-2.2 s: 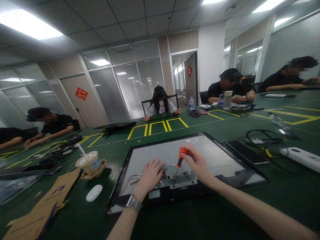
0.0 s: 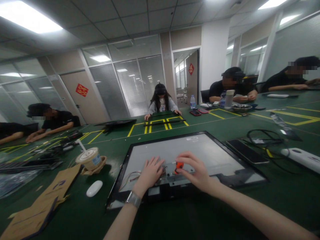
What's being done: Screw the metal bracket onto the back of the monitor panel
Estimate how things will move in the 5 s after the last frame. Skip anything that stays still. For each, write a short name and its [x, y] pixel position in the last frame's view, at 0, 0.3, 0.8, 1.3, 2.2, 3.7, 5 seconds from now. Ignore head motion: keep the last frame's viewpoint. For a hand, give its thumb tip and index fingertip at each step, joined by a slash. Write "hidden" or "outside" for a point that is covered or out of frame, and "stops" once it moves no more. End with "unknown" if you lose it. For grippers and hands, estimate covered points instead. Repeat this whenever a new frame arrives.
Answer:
orange and black screwdriver: [178, 169] [178, 168] [178, 167] [178, 165] stops
right hand: [179, 169]/[175, 162] [180, 165]/[176, 160] [181, 165]/[176, 159] [182, 161]/[177, 155] [180, 160]/[177, 155] [181, 154]/[178, 152] [180, 158]/[176, 156]

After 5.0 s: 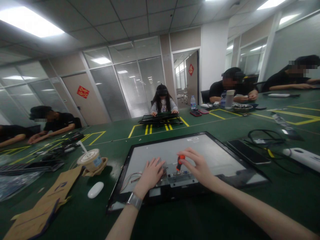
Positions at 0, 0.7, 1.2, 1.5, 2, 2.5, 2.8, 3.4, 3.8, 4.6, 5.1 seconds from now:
right hand: [181, 159]/[176, 156] [181, 159]/[177, 157] [181, 157]/[176, 154] [182, 157]/[176, 151] [183, 157]/[176, 151] [184, 155]/[179, 151] [183, 158]/[179, 156] [183, 158]/[178, 155] [183, 158]/[177, 154] [183, 159]/[177, 158] [183, 167]/[175, 160]

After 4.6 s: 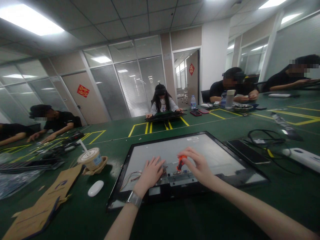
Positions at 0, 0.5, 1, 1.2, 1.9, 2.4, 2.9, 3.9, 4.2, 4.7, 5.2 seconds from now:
orange and black screwdriver: [179, 166] [179, 169] [178, 165] [178, 164] [179, 163] [179, 162] [191, 154] [190, 158] [191, 159] [190, 158] [189, 157]
right hand: [183, 159]/[177, 157] [183, 166]/[175, 160] [182, 162]/[174, 155] [182, 160]/[177, 155] [184, 157]/[178, 151] [183, 159]/[177, 149] [188, 152]/[187, 144] [190, 153]/[186, 148] [190, 149]/[188, 152] [189, 148]/[185, 148] [188, 149]/[184, 145]

